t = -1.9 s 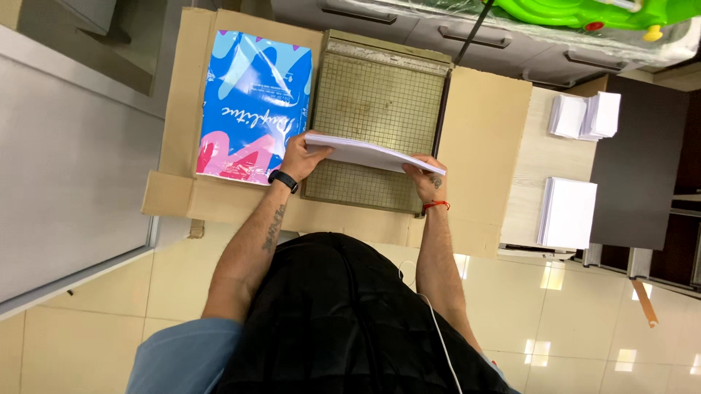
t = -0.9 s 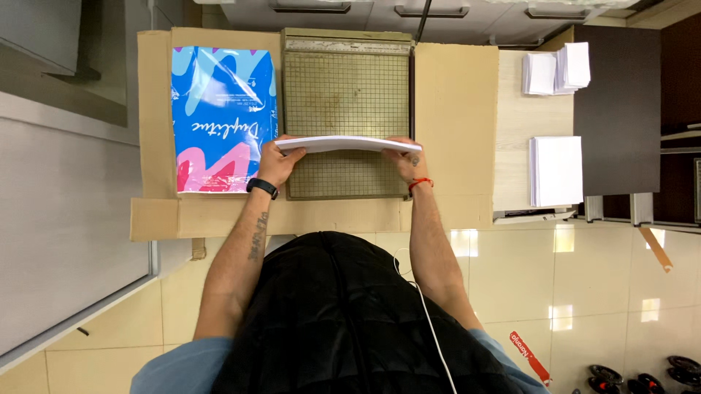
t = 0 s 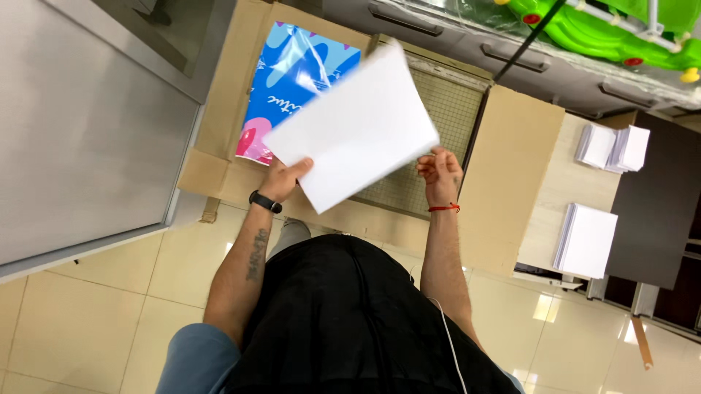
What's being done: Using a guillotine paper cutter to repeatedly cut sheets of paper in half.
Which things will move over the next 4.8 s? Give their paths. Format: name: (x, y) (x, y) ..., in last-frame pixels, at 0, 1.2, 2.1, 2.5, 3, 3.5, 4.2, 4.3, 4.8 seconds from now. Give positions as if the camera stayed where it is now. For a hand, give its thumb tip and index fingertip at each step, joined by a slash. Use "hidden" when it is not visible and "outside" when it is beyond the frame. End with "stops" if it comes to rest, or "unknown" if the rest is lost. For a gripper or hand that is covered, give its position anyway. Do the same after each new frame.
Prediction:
stack of white paper: (353, 128) (303, 95) stops
left hand: (316, 158)/(314, 151) (294, 164)/(296, 160) (294, 166)/(302, 147) (260, 156)/(256, 131) (266, 156)/(266, 142) (263, 153)/(262, 139) (270, 152)/(265, 147) stops
right hand: (434, 151)/(430, 150) (377, 198)/(376, 204) (327, 211)/(327, 213) (286, 163)/(288, 154) (278, 160)/(282, 137) stops

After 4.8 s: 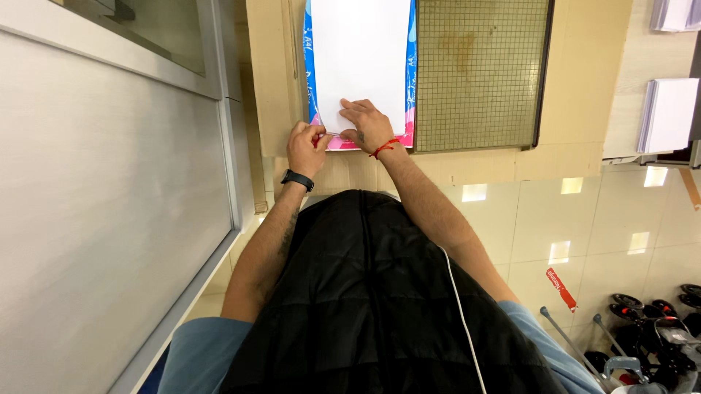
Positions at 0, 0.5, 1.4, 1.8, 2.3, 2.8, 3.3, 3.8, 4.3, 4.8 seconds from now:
thin batch of white sheets: hidden hidden hidden hidden hidden hidden (353, 61) (412, 95) (484, 145) (507, 117)
left hand: (332, 134)/(326, 130) (330, 134)/(325, 131) (330, 134)/(323, 132) (329, 134)/(324, 133) (327, 135)/(322, 132) (324, 135)/(321, 132) (335, 127)/(335, 124) (341, 106)/(322, 75) (419, 135)/(417, 124) (444, 136)/(445, 127)
right hand: (339, 136)/(339, 114) (339, 136)/(338, 114) (336, 138)/(337, 115) (336, 136)/(337, 115) (336, 136)/(337, 116) (337, 134)/(336, 115) (337, 132)/(336, 119) (455, 142)/(440, 139) (563, 159)/(564, 155) (566, 107)/(569, 104)

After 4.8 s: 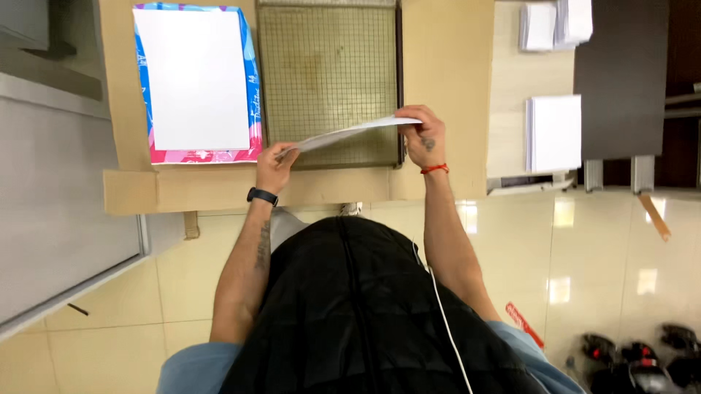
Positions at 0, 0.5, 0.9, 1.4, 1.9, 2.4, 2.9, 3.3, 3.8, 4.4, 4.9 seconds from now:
thin batch of white sheets: (348, 131) (323, 120) (326, 111) (390, 86) (393, 66) (397, 64) (401, 61) (403, 60) (403, 58) (392, 63) (379, 66)
left hand: (299, 152)/(299, 144) (293, 148)/(289, 150) (298, 133)/(292, 134) (347, 100)/(334, 71) (368, 93)/(354, 63) (371, 93)/(357, 63) (375, 94)/(362, 61) (377, 93)/(363, 59) (379, 93)/(364, 59) (375, 69)/(365, 49) (371, 65)/(359, 41)
right hand: (396, 121)/(393, 116) (376, 135)/(378, 136) (402, 132)/(404, 132) (421, 110)/(427, 111) (414, 93)/(414, 94) (408, 92)/(408, 99) (408, 90)/(412, 99) (410, 87)/(424, 105) (411, 88)/(425, 107) (417, 101)/(415, 115) outside

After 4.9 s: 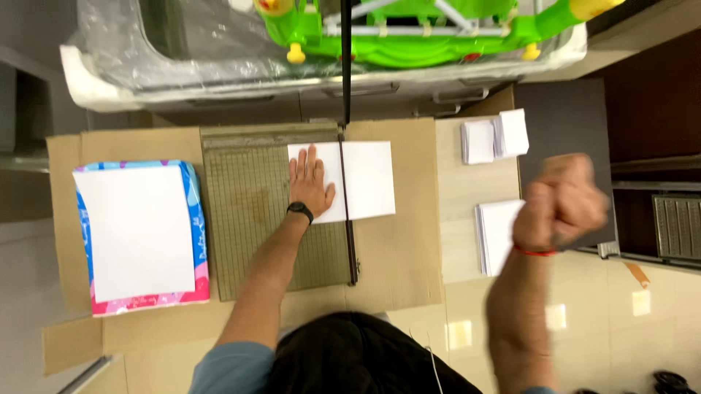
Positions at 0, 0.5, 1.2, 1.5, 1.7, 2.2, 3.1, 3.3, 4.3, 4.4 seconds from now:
black guillotine blade arm: (346, 49) outside (357, 101) (347, 192) (348, 206) (354, 199) (354, 202) (361, 218) outside outside
left hand: (334, 181)/(320, 158) (341, 175)/(325, 142) (343, 185)/(333, 154) (338, 188)/(334, 158) (337, 189)/(335, 162) (341, 189)/(341, 164) (345, 198)/(341, 165) (346, 195)/(342, 163) (310, 207)/(301, 177) (309, 205)/(300, 176)
right hand: (530, 174)/(531, 198) outside (326, 62)/(327, 51) (341, 295)/(332, 275) (349, 333)/(352, 302) (354, 315)/(363, 287) (358, 321)/(366, 288) (364, 331)/(370, 303) outside outside

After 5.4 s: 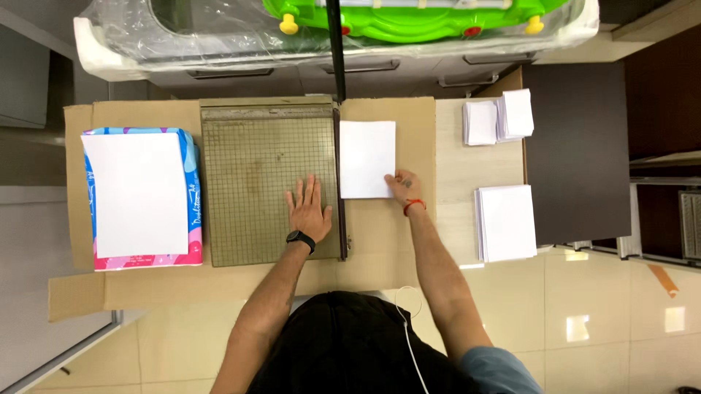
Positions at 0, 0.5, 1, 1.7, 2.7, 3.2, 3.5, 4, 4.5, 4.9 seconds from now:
left hand: (329, 205)/(318, 179) (335, 225)/(321, 200) (337, 255)/(325, 234) (292, 271)/(288, 251) (174, 261)/(162, 245) (178, 259)/(169, 244) (178, 254)/(169, 241) (172, 240)/(174, 238) stops
right hand: (382, 176)/(385, 177) (387, 183)/(398, 181) (358, 232)/(362, 237) (270, 243)/(277, 244) (188, 248)/(178, 223) (189, 248)/(182, 222) (190, 247)/(182, 222) (189, 247)/(185, 222) stops

